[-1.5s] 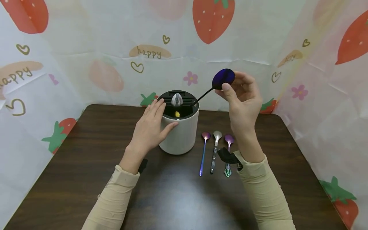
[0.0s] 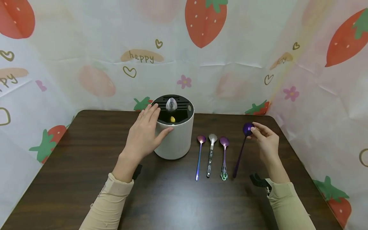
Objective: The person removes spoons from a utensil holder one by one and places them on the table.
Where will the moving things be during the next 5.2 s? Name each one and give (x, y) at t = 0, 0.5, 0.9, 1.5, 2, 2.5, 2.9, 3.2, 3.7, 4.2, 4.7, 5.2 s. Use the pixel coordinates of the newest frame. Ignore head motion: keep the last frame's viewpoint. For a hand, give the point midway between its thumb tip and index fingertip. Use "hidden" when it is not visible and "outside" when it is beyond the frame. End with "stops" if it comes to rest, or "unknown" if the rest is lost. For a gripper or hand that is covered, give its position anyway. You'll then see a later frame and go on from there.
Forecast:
dark purple spoon: hidden (233, 152) (234, 155) (231, 155) (232, 157) (231, 163) stops
right hand: (244, 124) (236, 131) (234, 134) (233, 135) (234, 136) (235, 132) (225, 116) (214, 109) (192, 104) (176, 104) (171, 104) (170, 104)

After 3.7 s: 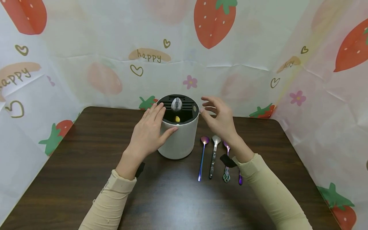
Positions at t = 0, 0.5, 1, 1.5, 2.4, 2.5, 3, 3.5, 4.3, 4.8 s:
pink-handled silver spoon: (177, 105) (177, 105) (176, 105) (176, 104) (181, 101) (182, 102) (191, 101) (210, 99) (246, 120) (256, 143)
right hand: (198, 105) (182, 104) (176, 104) (176, 103) (183, 98) (186, 96) (200, 91) (224, 89) (259, 109) (262, 126)

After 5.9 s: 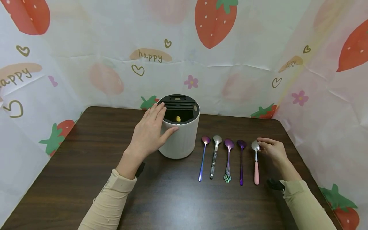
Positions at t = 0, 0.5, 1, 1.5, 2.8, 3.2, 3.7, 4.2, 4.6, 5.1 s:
pink-handled silver spoon: (256, 162) (254, 163) (254, 163) (255, 163) hidden (254, 149) stops
right hand: (249, 139) (248, 140) (249, 143) (251, 142) (213, 113) (193, 113) (180, 117) (174, 118) (173, 118) (172, 115)

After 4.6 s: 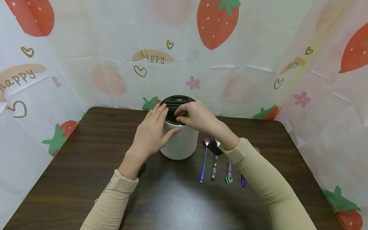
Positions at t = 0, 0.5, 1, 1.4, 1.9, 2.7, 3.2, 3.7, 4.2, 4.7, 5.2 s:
gold spoon: (178, 118) (178, 117) (179, 114) (184, 109) (193, 102) (225, 95) (255, 108) (265, 133) (269, 151) (272, 160) (268, 165)
right hand: (174, 118) (174, 116) (178, 110) (184, 104) (196, 93) (239, 81) (267, 93) (271, 112) (267, 125) (264, 133) (259, 139)

